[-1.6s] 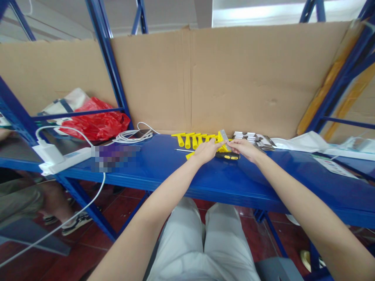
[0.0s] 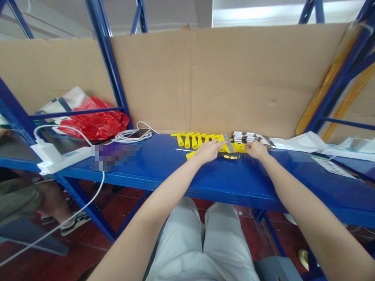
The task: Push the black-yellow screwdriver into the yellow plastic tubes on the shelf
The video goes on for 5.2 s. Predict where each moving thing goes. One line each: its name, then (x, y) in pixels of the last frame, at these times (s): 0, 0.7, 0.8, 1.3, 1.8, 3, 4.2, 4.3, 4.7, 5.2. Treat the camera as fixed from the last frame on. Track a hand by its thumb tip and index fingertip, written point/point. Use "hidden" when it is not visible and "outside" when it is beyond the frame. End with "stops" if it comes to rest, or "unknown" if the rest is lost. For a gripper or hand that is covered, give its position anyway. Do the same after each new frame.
yellow plastic clamp plate: hidden hidden hidden (244, 130) hidden (226, 144) (226, 147) stops
right hand: (246, 146)/(244, 147) (242, 148)/(237, 147) (241, 148)/(237, 147) (246, 129)/(245, 128) unknown

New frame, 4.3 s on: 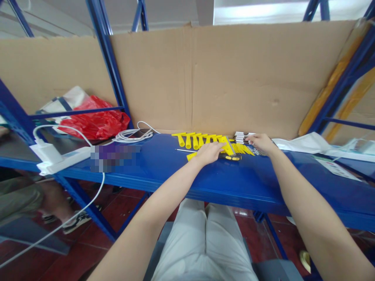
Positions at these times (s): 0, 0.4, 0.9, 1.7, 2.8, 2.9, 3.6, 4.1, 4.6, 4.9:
yellow T-shaped scraper handle: (215, 149) (215, 149) (216, 149) (216, 150) (216, 153) (216, 153) (215, 150) (215, 150) (210, 146) (205, 144)
yellow plastic clamp plate: (228, 148) (229, 146) (229, 147) (230, 149) (231, 153) (231, 153) (228, 147) (227, 147) (223, 139) (212, 128)
left hand: (221, 149)/(225, 144) (222, 149)/(225, 145) (222, 149)/(225, 145) (223, 150)/(226, 148) (225, 153)/(226, 152) (224, 153)/(226, 152) (223, 150)/(224, 149) (222, 151)/(224, 139) (214, 145)/(219, 134) (212, 134)/(215, 128)
right hand: (245, 138)/(245, 142) (254, 152)/(251, 153) (255, 152)/(250, 153) (253, 154)/(254, 156) (229, 143)/(229, 145) (229, 143)/(229, 145) (226, 138)/(226, 140) (224, 142)/(226, 144) (257, 145)/(257, 147) (258, 153)/(257, 153)

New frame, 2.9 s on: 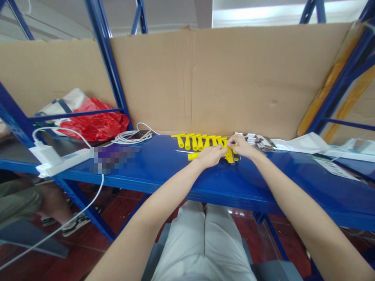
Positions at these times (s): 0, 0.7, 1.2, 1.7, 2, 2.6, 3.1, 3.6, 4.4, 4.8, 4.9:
yellow T-shaped scraper handle: (216, 154) (215, 151) (215, 151) (209, 147) (204, 145) (205, 155) stops
yellow plastic clamp plate: (230, 154) (227, 148) (226, 148) (222, 140) (211, 129) (214, 140) (214, 140) (216, 141) (216, 139) stops
left hand: (224, 154)/(225, 153) (222, 151)/(223, 150) (221, 151)/(223, 140) (213, 146)/(218, 135) (211, 135)/(214, 129) (214, 147)/(214, 144) (215, 148)/(214, 145) (217, 149)/(217, 146) (219, 148)/(218, 146) (218, 146)/(217, 144) (218, 145)/(216, 143)
right hand: (228, 144)/(228, 146) (225, 139)/(225, 141) (223, 143)/(225, 145) (256, 146)/(256, 148) (257, 153)/(256, 153) (257, 155)/(257, 155) (258, 154)/(255, 154) (227, 144)/(226, 146) (222, 143)/(224, 144) (221, 139)/(223, 137) (220, 139)/(223, 136)

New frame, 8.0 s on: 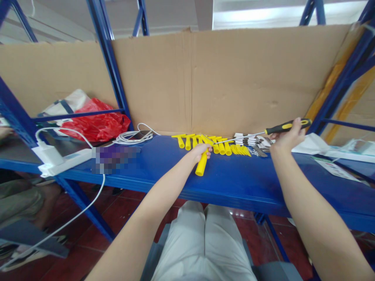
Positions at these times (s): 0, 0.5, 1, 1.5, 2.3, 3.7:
right hand: (297, 121)/(294, 124) (297, 126)/(295, 128) (292, 131)/(290, 133) (284, 123)/(284, 128) stops

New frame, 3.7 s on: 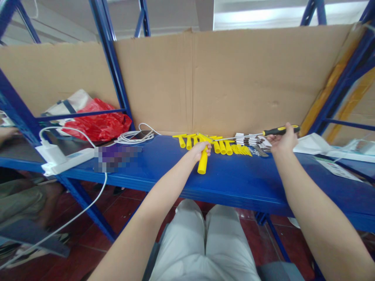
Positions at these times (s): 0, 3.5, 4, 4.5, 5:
black-yellow screwdriver: (264, 133) (253, 128) (253, 127) (253, 131) (251, 128)
right hand: (286, 125)/(286, 128) (282, 119)/(284, 125) (286, 115)/(284, 125) (286, 122)/(286, 128) (284, 116)/(283, 125)

